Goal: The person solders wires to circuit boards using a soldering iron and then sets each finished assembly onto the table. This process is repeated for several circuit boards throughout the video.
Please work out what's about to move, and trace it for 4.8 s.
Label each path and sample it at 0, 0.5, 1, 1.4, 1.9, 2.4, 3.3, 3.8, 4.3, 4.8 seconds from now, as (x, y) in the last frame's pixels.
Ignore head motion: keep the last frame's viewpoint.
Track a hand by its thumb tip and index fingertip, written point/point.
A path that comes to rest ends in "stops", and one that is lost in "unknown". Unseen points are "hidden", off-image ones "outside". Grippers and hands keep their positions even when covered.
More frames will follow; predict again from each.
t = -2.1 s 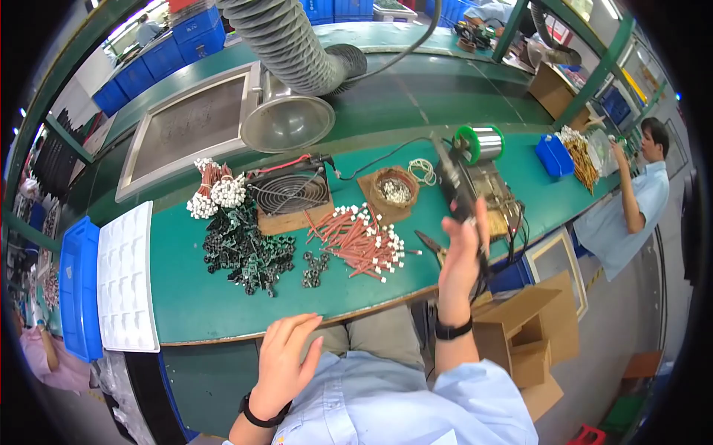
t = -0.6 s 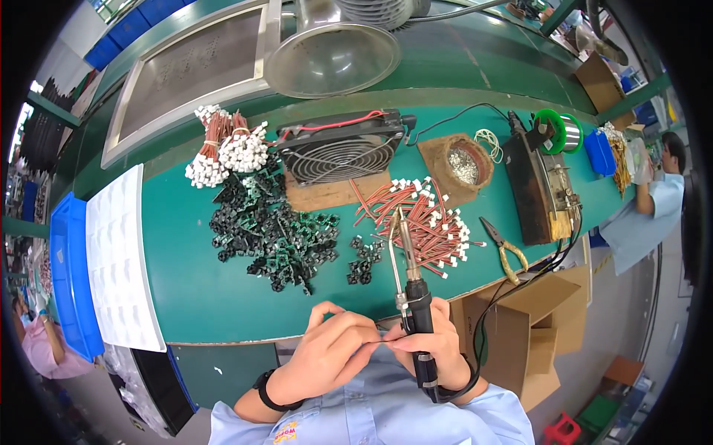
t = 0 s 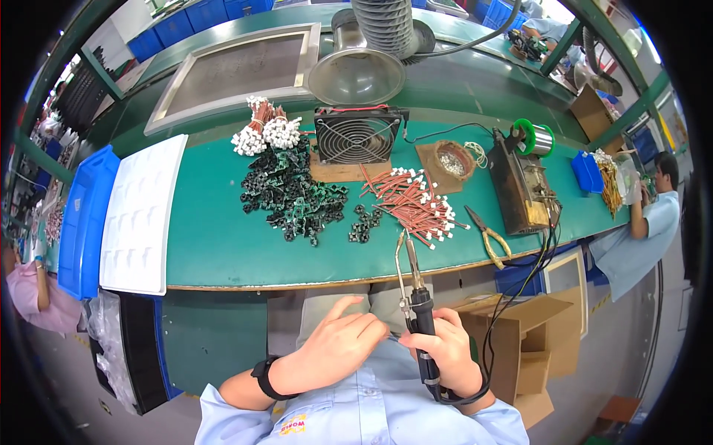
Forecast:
red wire with white connector: (393, 334) (391, 288) (397, 290) (394, 284) (396, 284) (395, 288) (400, 284) (403, 282) (395, 291) (388, 297)
left hand: (378, 339)/(379, 336) (377, 292)/(378, 285) (391, 298)/(391, 285) (385, 295)/(383, 282) (384, 290)/(386, 279) (385, 296)/(387, 287) (357, 247)/(372, 226) (376, 296)/(372, 282) (367, 296)/(375, 283) (362, 287)/(379, 285)
right hand: (410, 344)/(403, 337) (407, 302)/(405, 287) (400, 292)/(417, 274) (401, 289)/(409, 277) (403, 292)/(407, 273) (406, 300)/(409, 279) (425, 280)/(445, 262) (402, 285)/(421, 265) (389, 297)/(406, 271) (382, 305)/(398, 276)

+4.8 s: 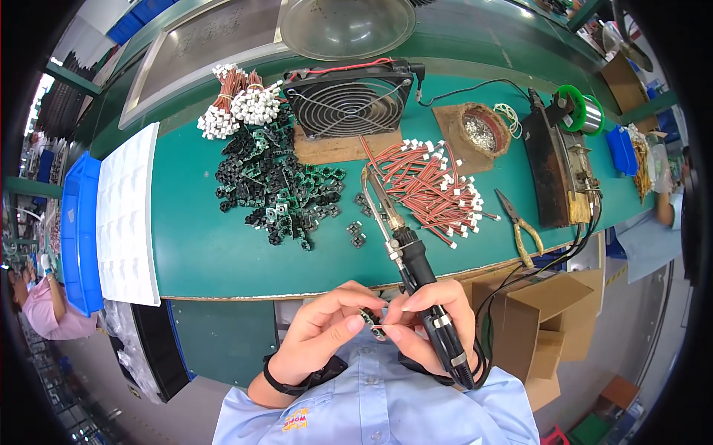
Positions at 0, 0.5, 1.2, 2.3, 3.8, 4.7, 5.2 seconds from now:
small green circuit board: (372, 324) (361, 324) (357, 326) hidden (360, 327) (374, 310) (376, 316)
red wire with white connector: (392, 326) (381, 325) (378, 330) (387, 325) (384, 327) (399, 307) (402, 305)
left hand: (359, 319)/(381, 309) (351, 315)/(369, 303) (348, 318)/(356, 307) unknown
right hand: (385, 331)/(406, 303) (379, 329)/(405, 306) (371, 333)/(395, 310) (377, 329)/(400, 305) (381, 330)/(401, 303) (391, 316)/(411, 287) (392, 321)/(412, 278)

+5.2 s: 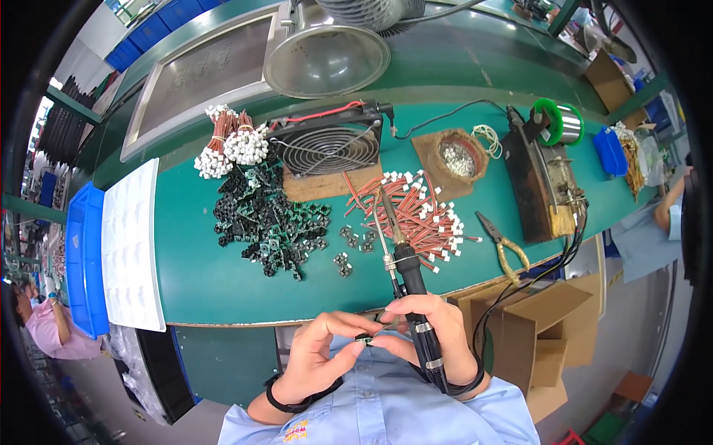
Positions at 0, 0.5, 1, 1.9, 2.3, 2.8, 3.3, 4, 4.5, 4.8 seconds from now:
small green circuit board: (363, 338) (347, 310) (349, 295) (351, 295) (350, 296) (350, 295) (350, 294) (351, 293) (353, 292) (346, 293)
red wire with white connector: (387, 327) (382, 291) (378, 273) (380, 273) (380, 273) (380, 272) (379, 271) (379, 270) stops
left hand: (360, 345)/(356, 335) (338, 309)/(336, 305) (338, 292)/(336, 291) stops
right hand: (378, 342)/(393, 303) (455, 256)/(489, 219) (447, 303)/(470, 278) (469, 322)/(494, 286) (494, 317)/(507, 285) (489, 320)/(509, 281) (473, 242)/(496, 212) (530, 285)/(502, 265) (536, 281)/(506, 265) (537, 267)/(515, 258)

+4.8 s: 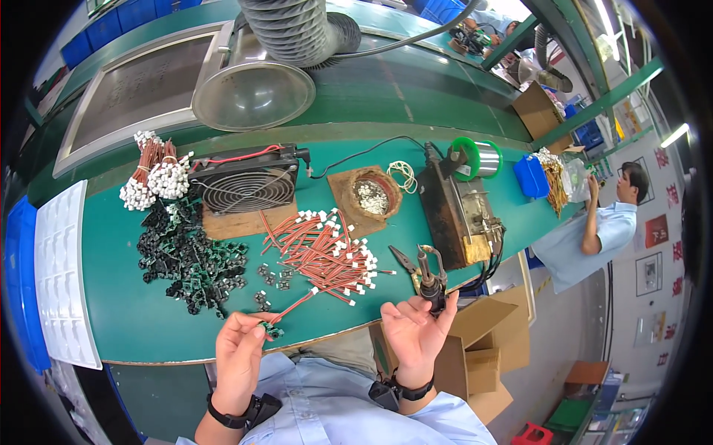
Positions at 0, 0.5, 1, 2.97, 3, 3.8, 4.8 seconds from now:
left hand: (261, 329)/(258, 326) (254, 326)/(253, 324) (252, 324)/(250, 323) (278, 333)/(274, 328) stops
right hand: (456, 294)/(432, 289) (495, 332)/(496, 313) (495, 345)/(494, 326) (346, 398)/(353, 379) stops

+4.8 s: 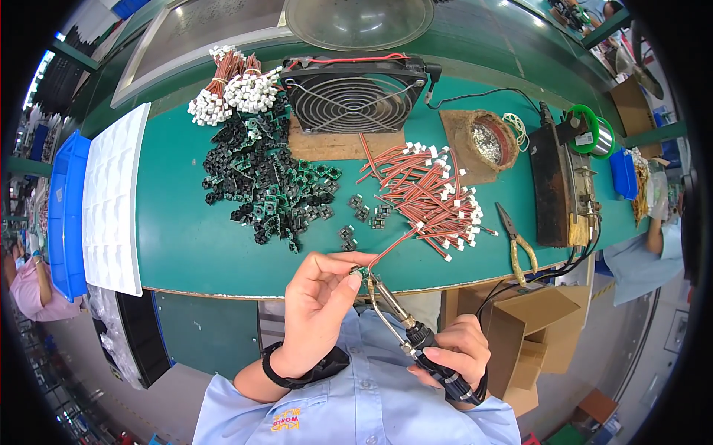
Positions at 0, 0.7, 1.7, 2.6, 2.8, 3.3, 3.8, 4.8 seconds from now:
small green circuit board: (360, 274) (356, 281) (339, 289) (365, 290) (363, 293) (361, 300) stops
red wire with white connector: (394, 244) (395, 254) (370, 263) (398, 272) (395, 280) (384, 291) stops
red wire with white connector: hidden hidden hidden (399, 299) (390, 308) (376, 322) (377, 322) (382, 323)
left hand: (358, 280)/(352, 273) (343, 276)/(341, 275) (329, 286)/(329, 281) (359, 296)/(358, 268) (356, 294)/(360, 270) (347, 295)/(367, 282) (343, 295)/(368, 280) (350, 299)/(371, 280)
right hand: (404, 369)/(425, 350) (472, 314)/(502, 289) (429, 252)/(427, 233) (400, 306)/(445, 282) (389, 310)/(429, 283) (377, 324)/(413, 298) (373, 325)/(410, 302) (377, 325)/(417, 298)

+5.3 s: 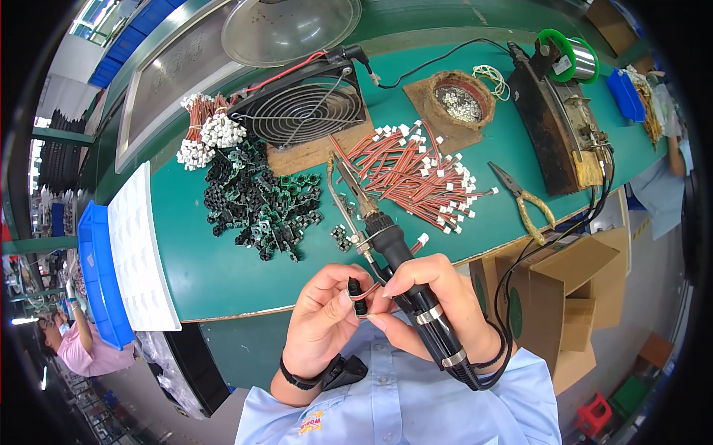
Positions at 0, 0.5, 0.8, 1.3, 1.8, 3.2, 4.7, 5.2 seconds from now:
small green circuit board: (356, 296) (357, 298) (358, 298) (344, 265) (342, 250) (345, 257) (331, 270) (306, 294)
red wire with white connector: (375, 286) (376, 290) (379, 284) (351, 234) (339, 221) (337, 226) (340, 240) (327, 249)
red wire with white connector: (377, 315) (381, 312) (390, 303) (387, 246) (373, 221) (370, 226) (380, 246) (367, 270)
left hand: (341, 298)/(361, 276) (343, 303)/(358, 283) (350, 301)/(354, 282) (337, 267)/(340, 256) (339, 253)/(333, 245) (342, 263)/(335, 259) (323, 270)/(323, 267) (290, 295)/(296, 285)
right hand: (373, 319)/(394, 285) (375, 316)/(396, 285) (380, 310)/(400, 276) (451, 315)/(487, 258) (431, 344)/(439, 319) (428, 348)/(438, 322) (460, 331)/(489, 297) (469, 301)/(495, 272)

